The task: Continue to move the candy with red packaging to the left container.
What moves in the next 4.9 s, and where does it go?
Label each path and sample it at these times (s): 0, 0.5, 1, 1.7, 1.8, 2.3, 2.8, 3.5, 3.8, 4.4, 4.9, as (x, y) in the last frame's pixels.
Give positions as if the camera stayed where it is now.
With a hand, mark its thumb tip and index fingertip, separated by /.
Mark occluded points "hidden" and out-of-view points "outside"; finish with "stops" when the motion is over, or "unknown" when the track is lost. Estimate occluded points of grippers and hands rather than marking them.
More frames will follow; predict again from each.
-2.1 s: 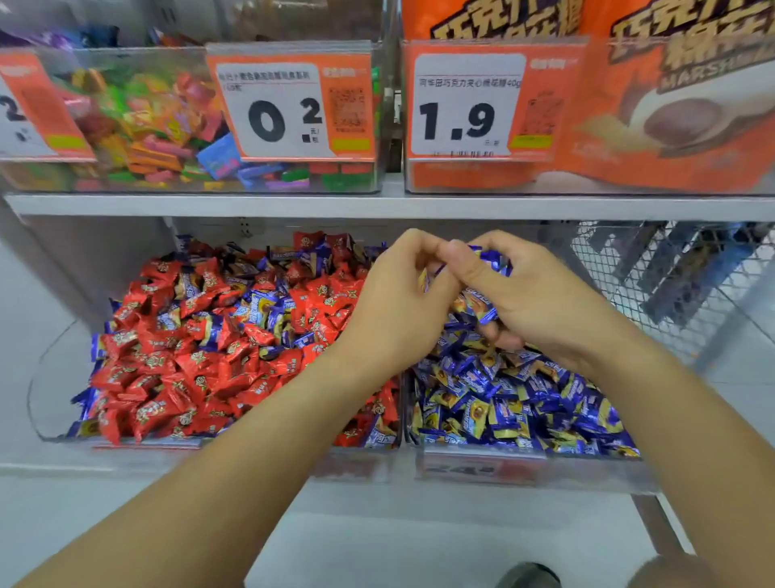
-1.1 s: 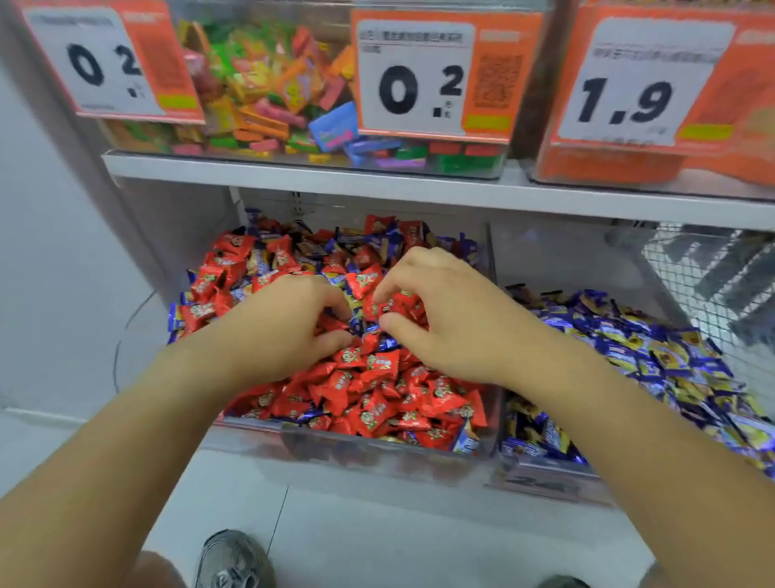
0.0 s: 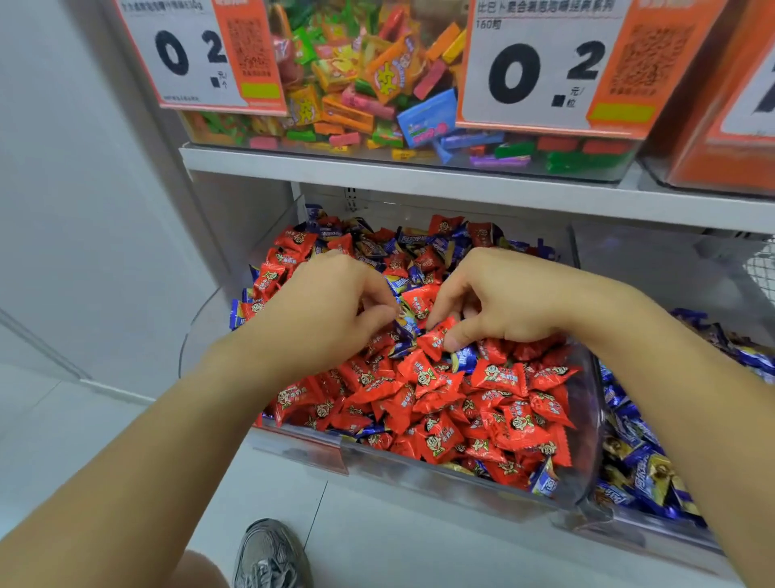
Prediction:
handful of blue-wrapped candies: (463, 358) (463, 300) (444, 331) (460, 315) (457, 313) (432, 280) (440, 252) (586, 326) outside hidden hidden
handful of blue-wrapped candies: hidden hidden (387, 284) (334, 264) (323, 258) (361, 299) (359, 249) (514, 306) (666, 303) hidden hidden
left hand: (395, 306)/(399, 311) (416, 323)/(424, 314) (377, 265)/(359, 278) (329, 230)/(336, 269) (357, 235)/(335, 273) (388, 311)/(365, 284) (371, 248)/(373, 221) (541, 301)/(549, 294) (717, 316)/(710, 311) (454, 346)/(457, 309) (384, 314)/(368, 329)
right hand: (438, 349)/(422, 330) (437, 272)/(464, 270) (423, 349)/(428, 327) (432, 347)/(434, 317) (439, 329)/(436, 296) (406, 298)/(396, 252) (425, 255)/(415, 253) (548, 315)/(547, 291) (772, 332)/(757, 325) (711, 317)/(693, 311) (406, 306)/(397, 282)

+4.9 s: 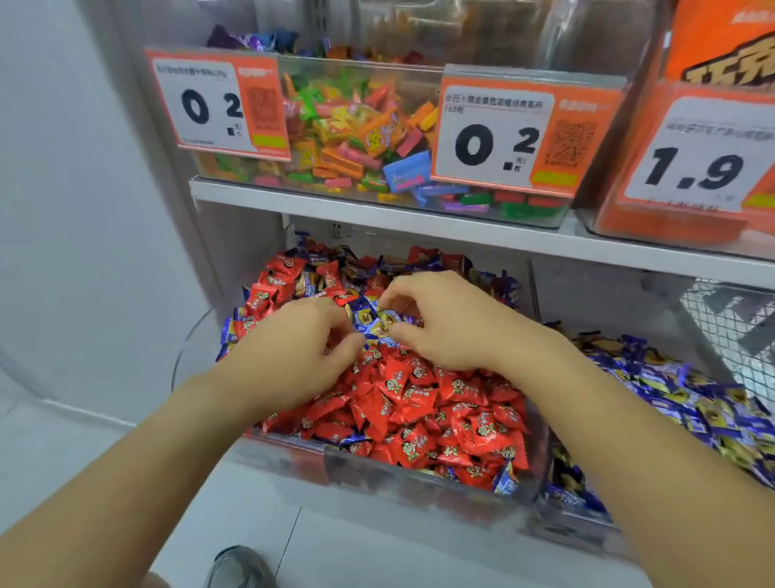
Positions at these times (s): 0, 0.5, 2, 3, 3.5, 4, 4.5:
handful of blue-wrapped candies: (363, 318) (356, 328) (381, 319) (352, 293) (616, 363) hidden hidden
handful of blue-wrapped candies: (390, 324) (382, 318) (471, 330) (485, 326) (680, 334) hidden hidden
left hand: (365, 332)/(350, 346) (359, 340)/(347, 296) (390, 312)/(403, 303) (378, 270)/(380, 288) (635, 380)/(646, 323) (413, 371)/(397, 339) (356, 372)/(357, 356)
right hand: (385, 325)/(377, 304) (369, 358)/(358, 285) (455, 315)/(455, 301) (445, 327)/(454, 332) (638, 330)/(646, 330) (557, 342)/(543, 337) (307, 296)/(305, 256)

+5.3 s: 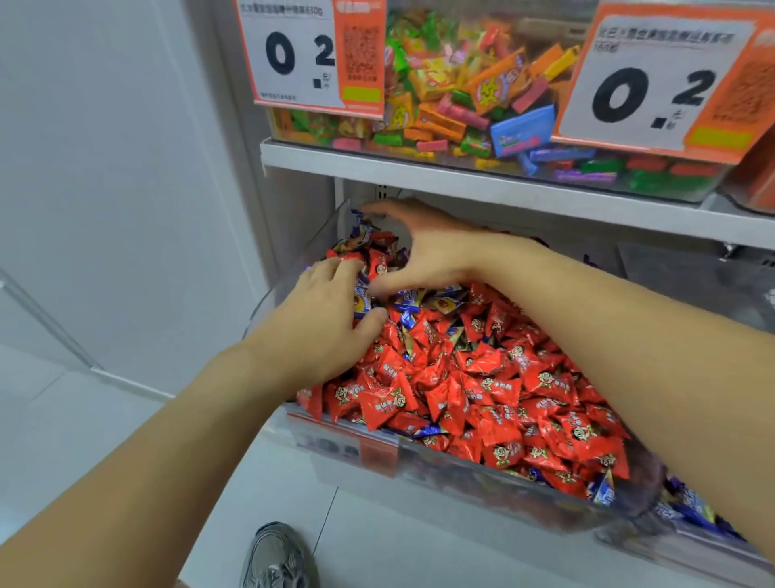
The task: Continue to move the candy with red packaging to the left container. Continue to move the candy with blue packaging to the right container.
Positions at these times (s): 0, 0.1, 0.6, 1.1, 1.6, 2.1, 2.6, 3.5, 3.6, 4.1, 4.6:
clump of red and blue candies: (378, 252) (363, 254) (378, 276) (460, 328) hidden hidden hidden hidden hidden hidden hidden
handful of blue-wrapped candies: hidden hidden hidden hidden (413, 324) (474, 319) (448, 285) (462, 269) (472, 262) (622, 273) hidden
handful of blue-wrapped candies: hidden hidden hidden hidden (565, 317) (573, 290) (536, 333) (557, 291) (569, 284) (720, 313) outside
left hand: (384, 304)/(361, 260) (385, 307)/(356, 258) (404, 314)/(358, 229) (482, 362)/(469, 287) (448, 362)/(445, 322) (511, 338)/(487, 313) (461, 286)/(461, 284) (485, 271)/(475, 264) (504, 257)/(476, 279) (666, 268)/(655, 287) outside
right hand: (367, 286)/(361, 207) (344, 305)/(344, 228) (376, 305)/(392, 293) (478, 381)/(464, 317) (528, 327)/(533, 334) (539, 300)/(555, 262) (509, 352)/(497, 307) (515, 301)/(539, 281) (527, 293)/(552, 273) (668, 297)/(665, 272) outside

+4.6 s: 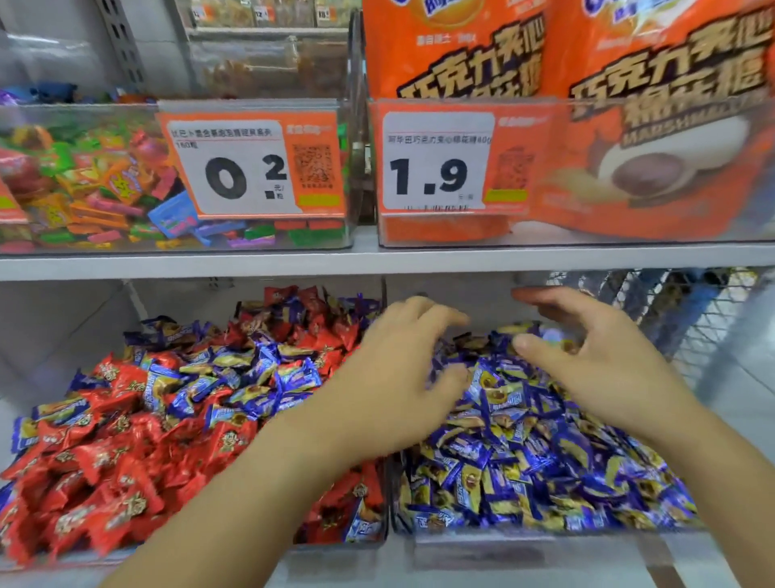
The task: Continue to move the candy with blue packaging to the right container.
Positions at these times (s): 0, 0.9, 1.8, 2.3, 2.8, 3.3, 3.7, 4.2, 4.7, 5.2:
handful of blue-wrapped candies: hidden (237, 404) (204, 343) (178, 350) (201, 387) (183, 380) (169, 356) (222, 345) (446, 368) hidden
handful of blue-wrapped candies: hidden (293, 385) (293, 369) (248, 396) (258, 354) (266, 355) (275, 343) (289, 340) (492, 335) hidden
left hand: (466, 362)/(470, 315) (257, 422)/(267, 366) (197, 328)/(214, 338) (184, 342)/(203, 315) (196, 387)/(224, 352) (190, 383)/(210, 363) (178, 346)/(187, 334) (244, 346)/(258, 333) (444, 380)/(458, 309) (268, 387)/(261, 341)
right hand: (514, 336)/(512, 294) (265, 410)/(265, 365) (265, 405)/(276, 395) (229, 423)/(231, 381) (237, 362)/(246, 355) (243, 361)/(249, 355) (262, 336)/(260, 340) (249, 374)/(254, 343) (460, 374)/(453, 316) (421, 336)/(407, 325)

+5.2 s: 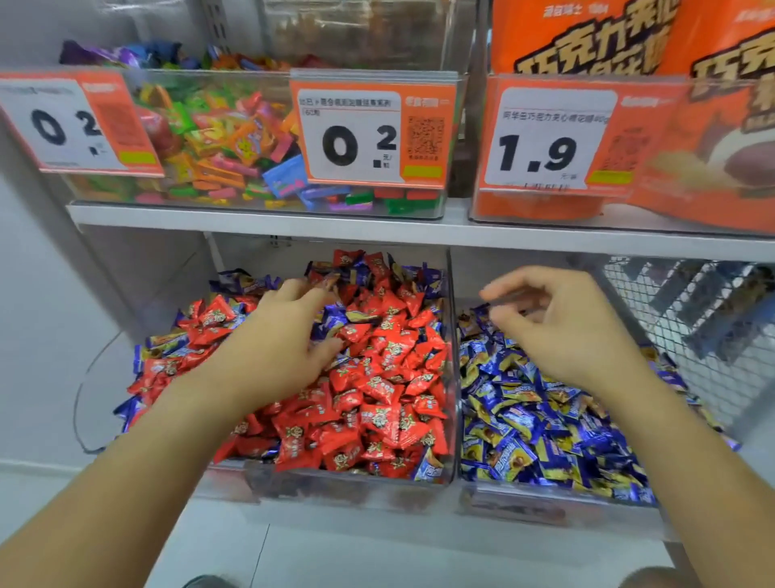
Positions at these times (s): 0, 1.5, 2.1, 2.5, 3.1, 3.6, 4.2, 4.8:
handful of blue-wrapped candies: hidden (284, 321) (258, 299) (314, 313) (347, 267) hidden hidden hidden
handful of blue-wrapped candies: hidden (319, 293) (335, 302) (354, 301) (476, 326) (591, 324) hidden hidden
left hand: (342, 342)/(335, 300) (280, 329)/(291, 303) (263, 305)/(267, 290) (322, 317)/(315, 308) (350, 265)/(358, 258) (549, 356)/(548, 304) (357, 369)/(338, 361) (308, 356)/(293, 334)
right hand: (491, 309)/(481, 298) (310, 290)/(308, 271) (318, 274)/(326, 261) (347, 268)/(342, 269) (474, 306)/(451, 323) (583, 324)/(588, 304) (381, 371)/(371, 337) (324, 343)/(304, 310)

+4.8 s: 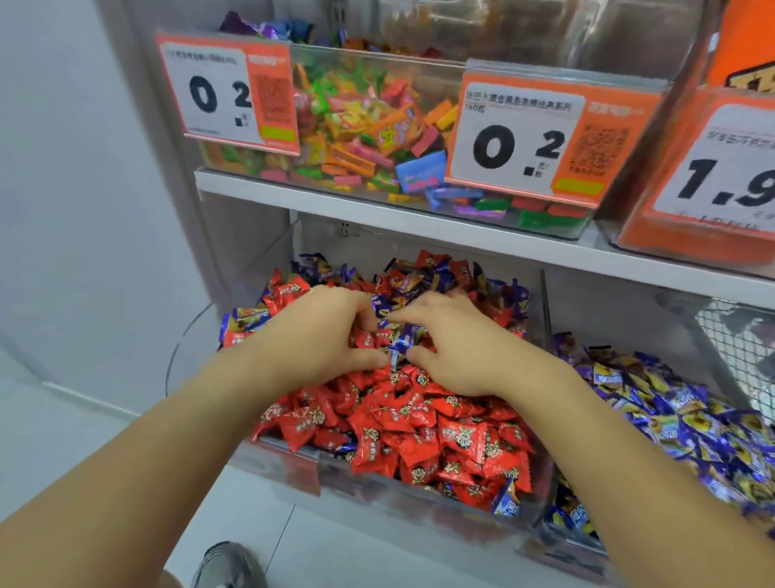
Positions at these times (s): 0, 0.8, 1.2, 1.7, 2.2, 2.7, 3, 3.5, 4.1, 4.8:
handful of blue-wrapped candies: hidden hidden (306, 266) (310, 244) (317, 300) (300, 264) (339, 296) (444, 338) (661, 372) hidden
handful of blue-wrapped candies: hidden (435, 289) (382, 308) (386, 298) (364, 299) (375, 288) (389, 328) (505, 379) (687, 374) hidden
left hand: (388, 357)/(375, 331) (384, 345)/(382, 341) (312, 270)/(304, 243) (314, 256)/(319, 242) (321, 300)/(309, 292) (308, 239)/(305, 255) (355, 289)/(344, 296) (470, 340)/(474, 307) (683, 375)/(663, 348) (477, 357)/(465, 329)
right hand: (403, 345)/(385, 308) (430, 293)/(408, 280) (367, 331)/(365, 282) (374, 297)/(374, 294) (378, 281)/(358, 280) (385, 279)/(368, 274) (394, 319)/(378, 298) (502, 365)/(464, 308) (688, 361)/(669, 332) (559, 357)/(561, 324)

